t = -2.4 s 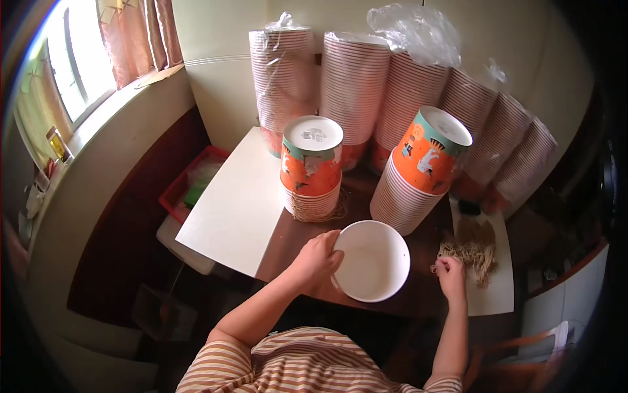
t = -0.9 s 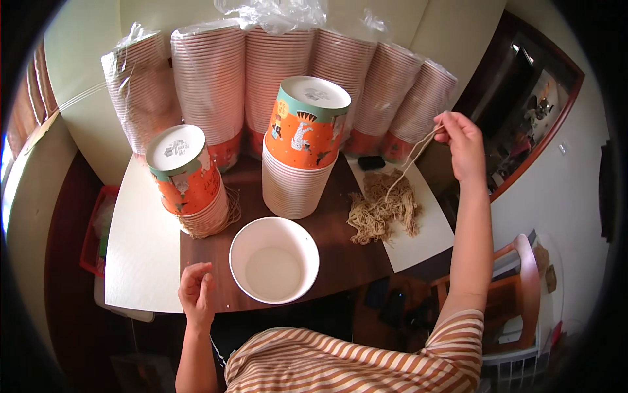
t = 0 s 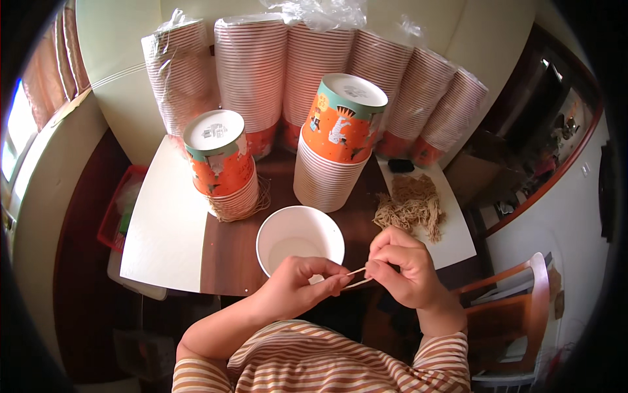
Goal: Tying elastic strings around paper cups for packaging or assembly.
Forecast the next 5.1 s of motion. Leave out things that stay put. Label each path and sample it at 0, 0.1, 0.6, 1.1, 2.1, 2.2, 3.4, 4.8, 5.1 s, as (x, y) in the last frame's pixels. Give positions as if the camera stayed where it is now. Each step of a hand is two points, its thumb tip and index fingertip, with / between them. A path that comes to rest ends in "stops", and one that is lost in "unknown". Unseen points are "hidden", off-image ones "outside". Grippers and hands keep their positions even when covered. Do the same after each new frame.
piece of tan string: (357, 276) (353, 280) (333, 296) (337, 275) (324, 295) (325, 295) (327, 293) (268, 262) (268, 262)
left hand: (343, 280)/(349, 281) (333, 287)/(334, 287) (276, 309)/(279, 318) (316, 296)/(314, 314) (300, 312)/(308, 320) (300, 312)/(308, 320) (298, 327)/(301, 321) (256, 272)/(255, 263) (256, 271)/(255, 263)
right hand: (366, 267)/(373, 270) (368, 276)/(375, 280) (409, 260)/(411, 278) (369, 287)/(389, 246) (318, 310)/(316, 303) (318, 310)/(317, 304) (312, 320)/(309, 315) (271, 261)/(272, 260) (271, 260)/(269, 258)

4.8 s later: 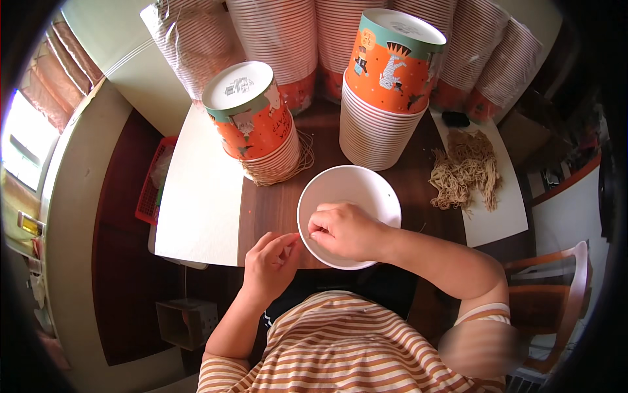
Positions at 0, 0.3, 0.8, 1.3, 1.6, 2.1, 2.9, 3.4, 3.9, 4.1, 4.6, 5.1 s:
orange paper bucket with white inside: (350, 206) (350, 206) (350, 206) (347, 209) (345, 196) stops
piece of tan string: (312, 234) (312, 233) (310, 236) (334, 258) (347, 252) (347, 254) (347, 259) (346, 252) (348, 255) (349, 256) (349, 252) (346, 248)
left hand: (298, 245)/(296, 235) (298, 244)/(297, 235) (304, 242)/(301, 239) (315, 266)/(317, 268) (337, 271)/(337, 271) (339, 274)/(339, 273) (330, 263)/(330, 246) (314, 276)/(332, 237) (337, 277)/(342, 246) (339, 263)/(343, 244) (341, 257)/(343, 248) (343, 254)/(341, 246)
right hand: (315, 232)/(316, 230) (315, 232)/(313, 229) (317, 237)/(313, 226) (352, 281)/(354, 273) (345, 267)/(346, 262) (341, 269)/(347, 266) (354, 273)/(359, 273) (337, 266)/(345, 265) (351, 270)/(353, 268) (351, 269)/(353, 267) (350, 267)/(351, 265) (351, 255)/(351, 254)

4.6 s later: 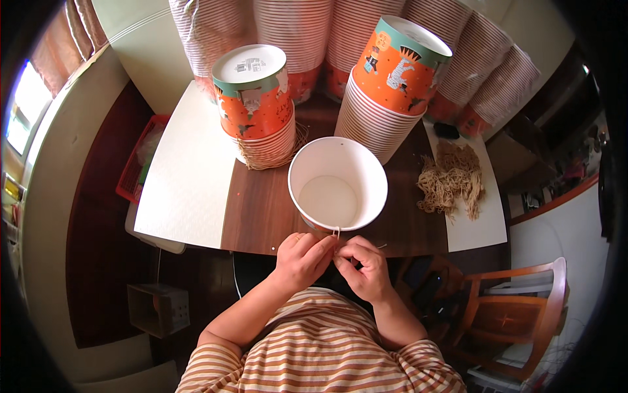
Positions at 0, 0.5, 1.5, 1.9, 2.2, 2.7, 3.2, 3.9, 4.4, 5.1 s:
piece of tan string: (338, 242) (334, 239) (327, 242) (328, 243) (331, 240) (328, 241) (324, 244) stops
left hand: (329, 246)/(333, 236) (330, 244)/(329, 236) (320, 257)/(321, 256) (320, 255)/(315, 256) (317, 256)/(317, 250) (316, 257)/(320, 249) (314, 258)/(314, 254) (308, 248)/(311, 250) (312, 256)/(317, 256) (314, 261)/(314, 261)
right hand: (337, 257)/(339, 255) (338, 246)/(339, 244) (328, 253)/(325, 251) (331, 251)/(329, 252) (331, 250)/(329, 252) (327, 253)/(325, 254) (326, 246)/(322, 248) (338, 239)/(342, 237) (346, 231)/(346, 228) (331, 251)/(326, 251)

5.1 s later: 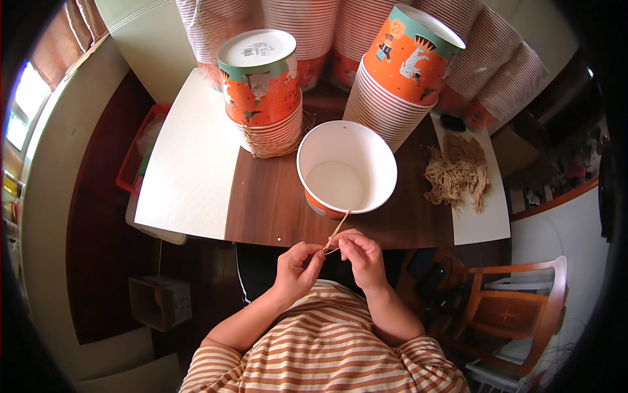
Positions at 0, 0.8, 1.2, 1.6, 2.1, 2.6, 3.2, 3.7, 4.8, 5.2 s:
orange paper bucket with white inside: (346, 170) (348, 171) (348, 167) (347, 162) (345, 158) (345, 157) (374, 171) (390, 172) stops
piece of tan string: (333, 237) (333, 239) (334, 239) (336, 238) (335, 237) (337, 235) (353, 246) (377, 242) (358, 237) (371, 241)
right hand: (339, 242)/(333, 242) (339, 223)/(338, 223) (346, 213)/(346, 215) (349, 206)/(353, 209) (345, 204)/(348, 207) (350, 201)/(354, 205) (413, 200)/(410, 195) (304, 300)/(302, 257) (327, 291)/(318, 253) (332, 276)/(332, 271)

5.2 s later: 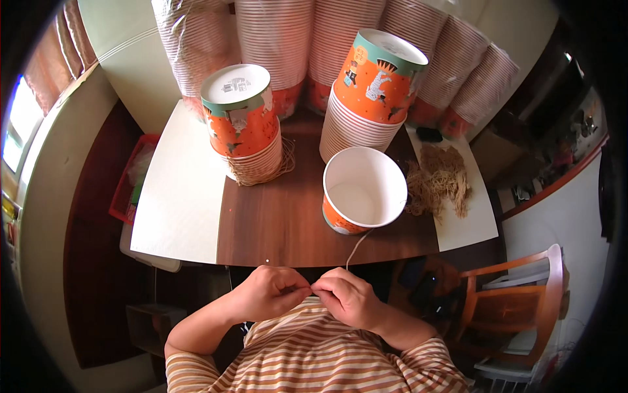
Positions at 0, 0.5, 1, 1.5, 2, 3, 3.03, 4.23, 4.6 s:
orange paper bucket with white inside: (364, 190) (364, 190) (364, 190) (364, 190) (360, 186) (349, 205) (349, 205) (349, 205) (344, 205)
piece of tan string: (351, 255) (362, 251) (363, 250) (370, 244) (387, 215) (342, 225) (341, 225) (334, 232) (325, 237)
left hand: (306, 294)/(306, 291) (314, 285)/(316, 280) (316, 285)/(316, 283) (308, 282)/(324, 274) (321, 170)/(330, 164) (309, 243)/(304, 230) (311, 243)/(306, 230) (312, 247)/(311, 248) (304, 236)/(305, 236)
right hand: (318, 290)/(317, 285) (326, 283)/(329, 276) (328, 285)/(327, 278) (331, 279)/(333, 275) (349, 237)/(352, 234) (333, 228)/(334, 228) (333, 228)/(334, 228) (342, 231)/(332, 221) (344, 240)/(339, 235)

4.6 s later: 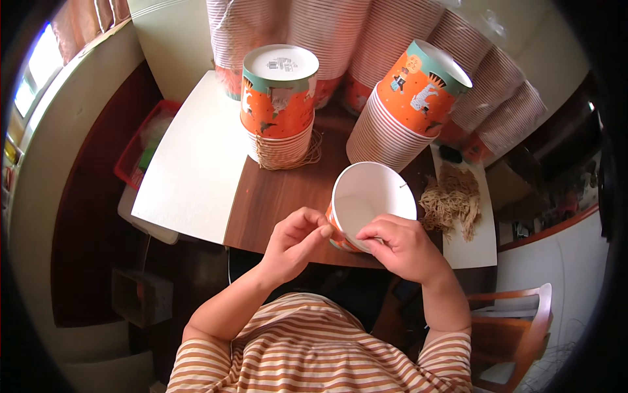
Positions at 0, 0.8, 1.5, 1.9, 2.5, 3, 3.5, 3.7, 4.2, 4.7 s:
orange paper bucket with white inside: (372, 205) (374, 205) (376, 206) (370, 206) (332, 194) (327, 190) (328, 191) (326, 191) stops
piece of tan string: (348, 235) (352, 221) (365, 220) (347, 229) (335, 205) (330, 203) stops
left hand: (328, 230)/(329, 230) (334, 226)/(336, 228) (324, 242)/(324, 235) (321, 244)/(320, 240) (306, 246)/(303, 243) (307, 250)/(304, 245) (306, 252)/(308, 244) (304, 252)/(305, 246) (299, 244)/(297, 244) (302, 244)/(303, 242)
right hand: (366, 241)/(362, 235) (364, 229)/(368, 218) (348, 249)/(351, 248) (339, 257)/(340, 250) (322, 250)/(317, 242) (323, 247)/(316, 242) (321, 246)/(312, 243) (321, 244)/(312, 242) (321, 244)/(317, 241) (319, 248)/(324, 238)

